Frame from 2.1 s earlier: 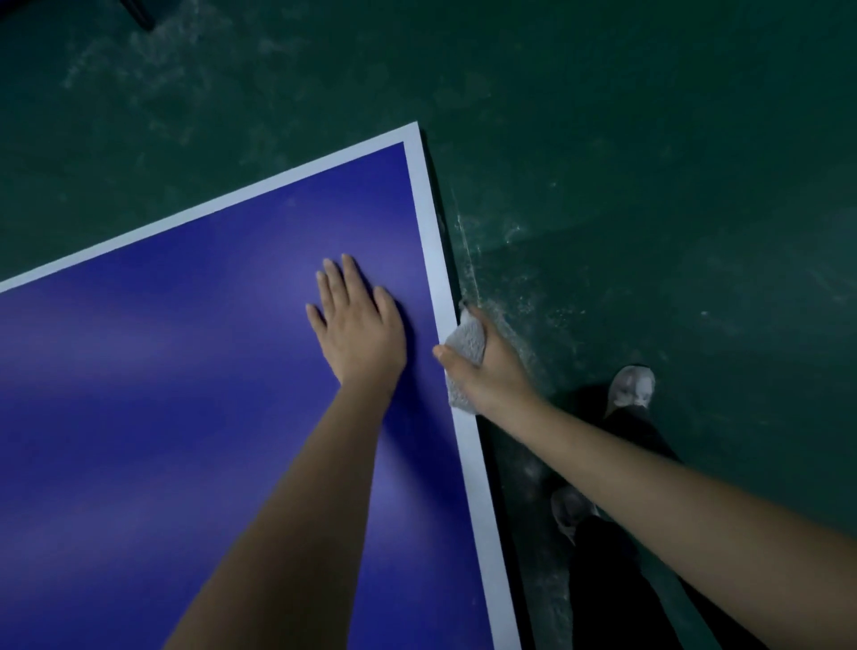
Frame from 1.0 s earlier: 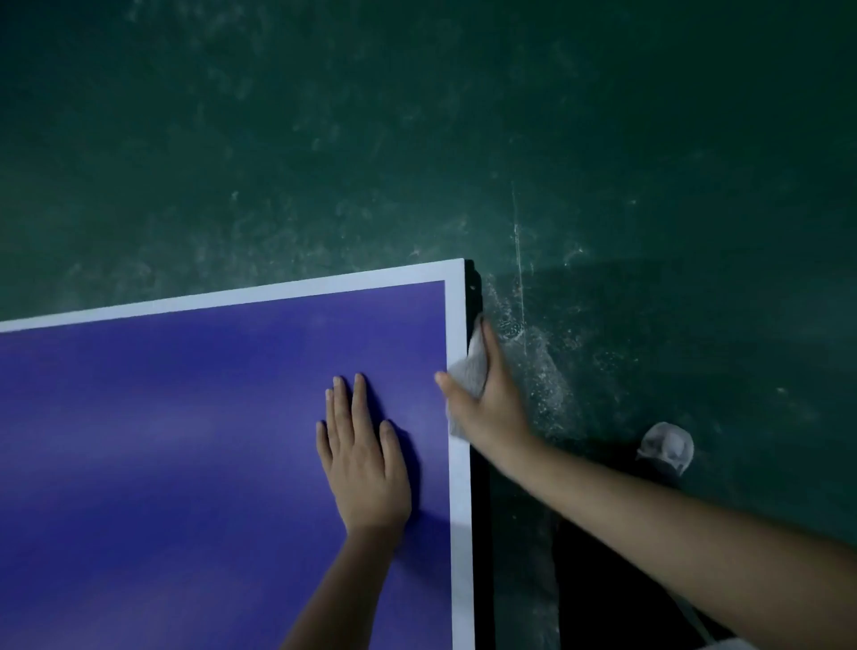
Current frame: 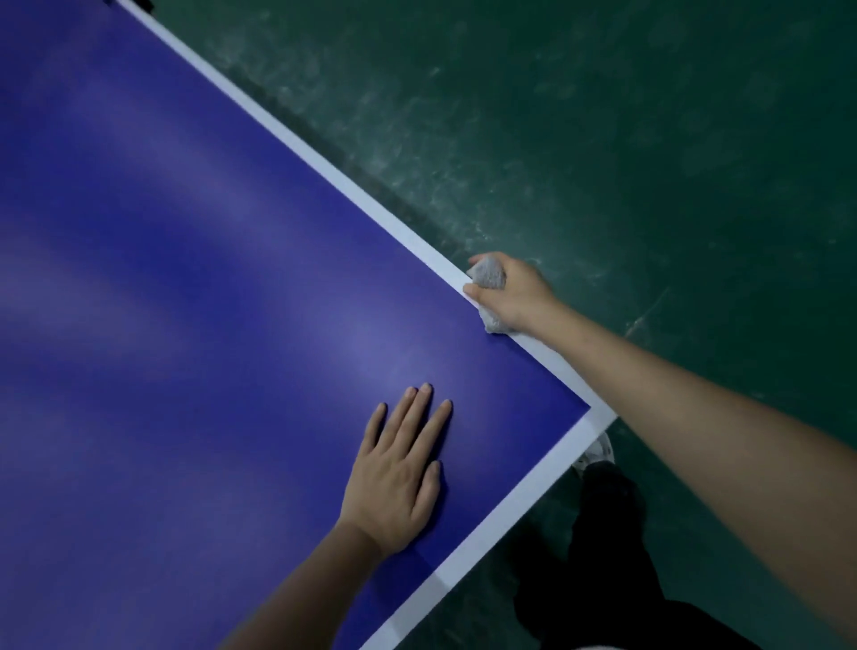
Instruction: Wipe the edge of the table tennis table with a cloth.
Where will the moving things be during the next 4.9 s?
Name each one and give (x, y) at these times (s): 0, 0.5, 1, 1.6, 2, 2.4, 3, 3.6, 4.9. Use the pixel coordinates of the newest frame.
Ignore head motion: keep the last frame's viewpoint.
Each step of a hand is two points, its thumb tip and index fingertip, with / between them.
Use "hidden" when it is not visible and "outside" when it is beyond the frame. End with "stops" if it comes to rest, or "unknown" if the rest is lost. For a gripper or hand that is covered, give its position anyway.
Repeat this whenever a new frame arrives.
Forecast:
grey cloth: (489, 290) (483, 293) (396, 227) (500, 306) (354, 208) (450, 255) (309, 159) (282, 132) (207, 70)
left hand: (435, 454)/(442, 395) (435, 459)/(442, 398) (431, 462)/(439, 400) (314, 229)/(287, 215) (284, 200)/(258, 192) (284, 201)/(259, 190) (286, 204)/(260, 193) (289, 196)/(262, 191) (281, 188)/(256, 182)
right hand: (463, 283)/(467, 263) (412, 315)/(426, 250) (371, 210)/(399, 218) (468, 324)/(478, 253) (331, 201)/(356, 176) (432, 277)/(426, 231) (288, 153)/(300, 140) (262, 129)/(271, 116) (185, 64)/(207, 75)

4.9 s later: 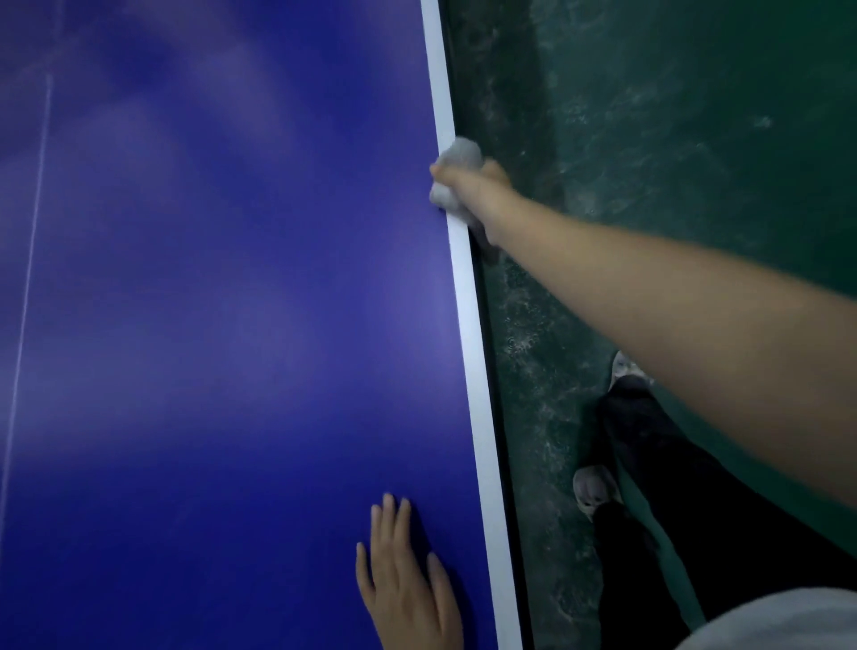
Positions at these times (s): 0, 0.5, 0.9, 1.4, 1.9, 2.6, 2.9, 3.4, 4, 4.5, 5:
grey cloth: (457, 174) (468, 302) (437, 80) (450, 168) (431, 4) outside outside outside outside (460, 12) outside
left hand: (432, 556)/(409, 490) (384, 149)/(366, 120) (369, 107)/(352, 77) (371, 108)/(353, 77) (375, 105)/(355, 80) (389, 20)/(376, 12) (413, 6)/outside (419, 3)/outside outside outside outside
right hand: (429, 163)/(452, 169) (436, 284)/(478, 247) (415, 70)/(458, 55) (421, 151)/(468, 125) outside outside outside outside (407, 4)/outside (436, 3)/(433, 3) outside

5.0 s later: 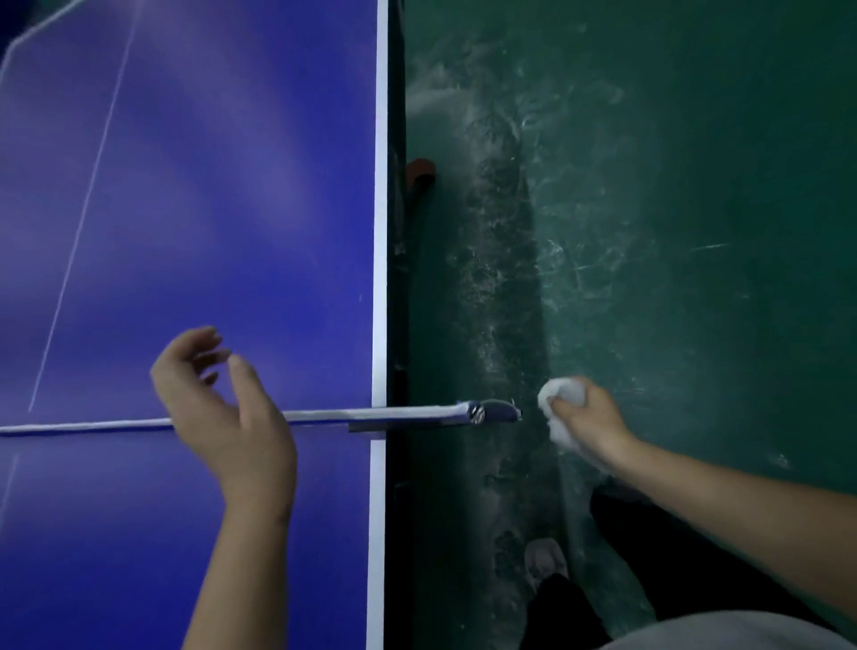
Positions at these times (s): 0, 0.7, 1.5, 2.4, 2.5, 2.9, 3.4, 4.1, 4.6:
grey cloth: (562, 406) (376, 358) (375, 172) (384, 96) (386, 89) (382, 191) (381, 21) (387, 35) outside
left hand: (229, 361)/(212, 333) (305, 252)/(306, 247) (331, 249)/(322, 230) (320, 178)/(311, 157) (320, 179)/(310, 157) (323, 171)/(313, 158) (323, 171)/(315, 170) (348, 11)/outside (348, 5)/(344, 0)
right hand: (547, 402)/(542, 403) (359, 332)/(371, 346) (354, 163)/(399, 150) (362, 79)/(395, 75) (363, 70)/(394, 75) (360, 170)/(404, 168) (361, 9)/(380, 12) (370, 18)/(401, 19) outside

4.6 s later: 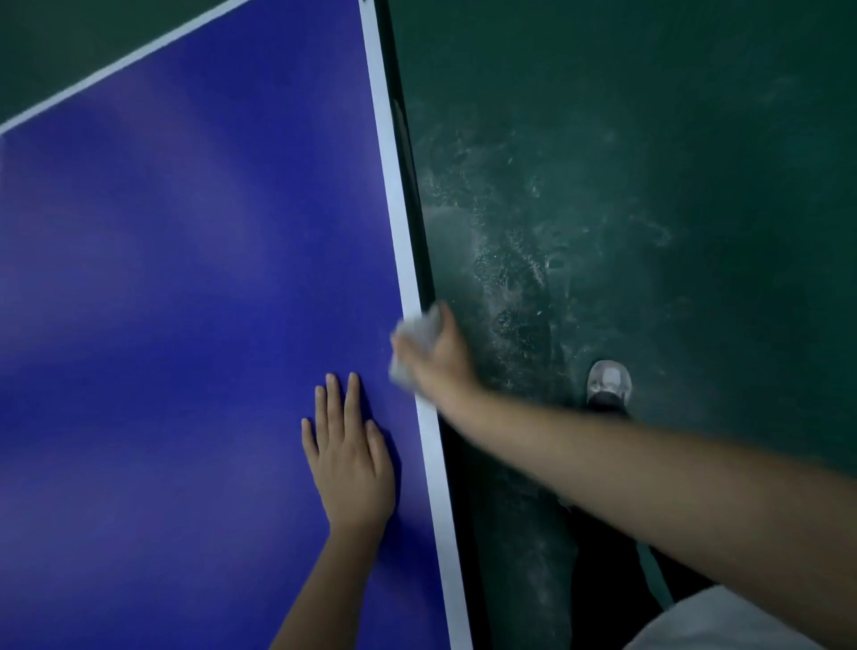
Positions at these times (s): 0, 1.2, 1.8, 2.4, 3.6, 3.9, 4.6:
grey cloth: (415, 346) (400, 232) (390, 138) (352, 12) (261, 42) outside (294, 0)
left hand: (363, 421)/(348, 376) (320, 170)/(301, 144) (321, 166)/(301, 143) (319, 160)/(303, 144) (317, 150)/(306, 148) (265, 48)/(248, 65) (173, 63)/(147, 78)
right hand: (388, 341)/(412, 314) (372, 213)/(411, 187) (366, 120)/(382, 107) (340, 17)/outside (269, 84)/(228, 78) (283, 3)/outside outside/(275, 21)

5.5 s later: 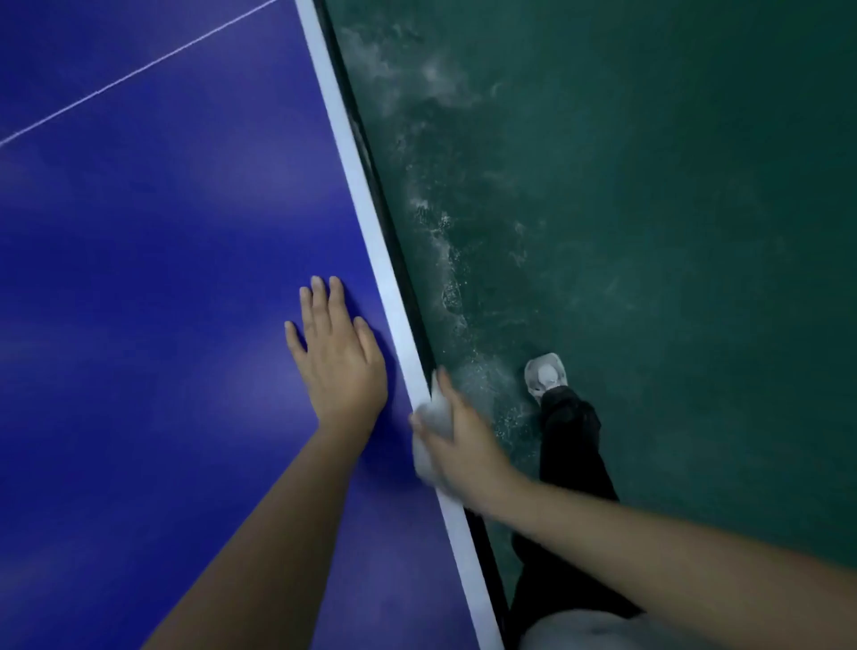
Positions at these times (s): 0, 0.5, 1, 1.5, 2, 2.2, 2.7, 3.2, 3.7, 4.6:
grey cloth: (433, 436) (352, 148) (387, 277) (329, 70) (335, 102) (308, 14) outside outside outside outside
left hand: (349, 320)/(325, 279) (350, 320)/(328, 286) (352, 324)/(335, 293) (300, 183)/(292, 168) outside outside outside outside outside outside
right hand: (406, 413)/(435, 361) (328, 117)/(331, 137) (357, 246)/(388, 220) (298, 35)/(311, 49) (308, 83)/(337, 56) outside outside outside outside outside

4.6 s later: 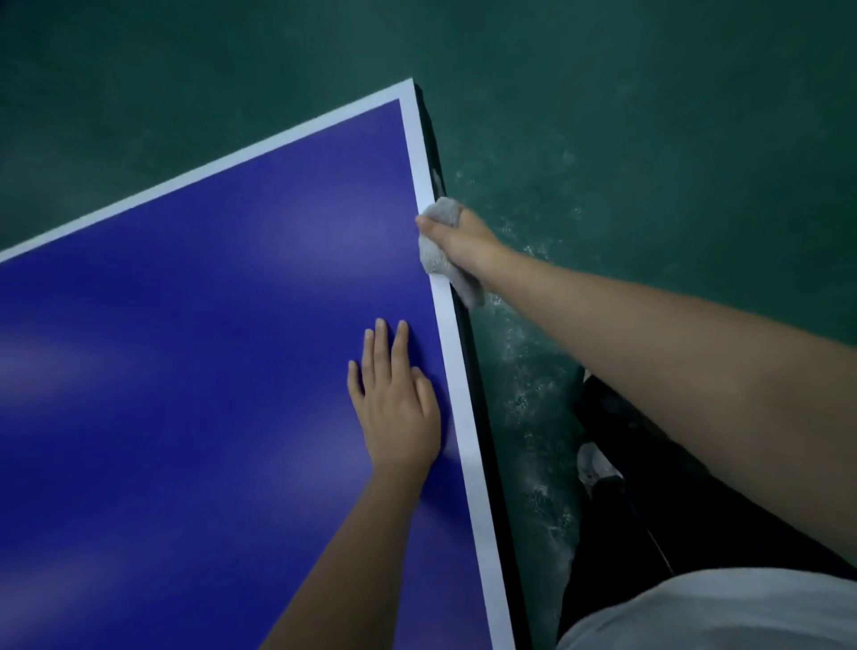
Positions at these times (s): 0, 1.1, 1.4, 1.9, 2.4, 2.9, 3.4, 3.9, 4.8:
grey cloth: (445, 248) (423, 185) (430, 211) (433, 103) (384, 136) (330, 151) (279, 162) (202, 212) (144, 235)
left hand: (409, 370)/(398, 323) (280, 152)/(252, 152) (284, 147)/(254, 150) (288, 152)/(253, 152) (285, 133)/(250, 143) (271, 149)/(245, 162) (271, 161)/(243, 180) (135, 222)/(101, 236) (97, 248)/(69, 255)
right hand: (419, 217)/(421, 225) (398, 143)/(435, 141) (398, 176)/(434, 154) (380, 97)/(386, 118) (331, 146)/(328, 144) (276, 161)/(278, 164) (234, 176)/(240, 174) (149, 214)/(167, 213) (89, 236)/(118, 236)

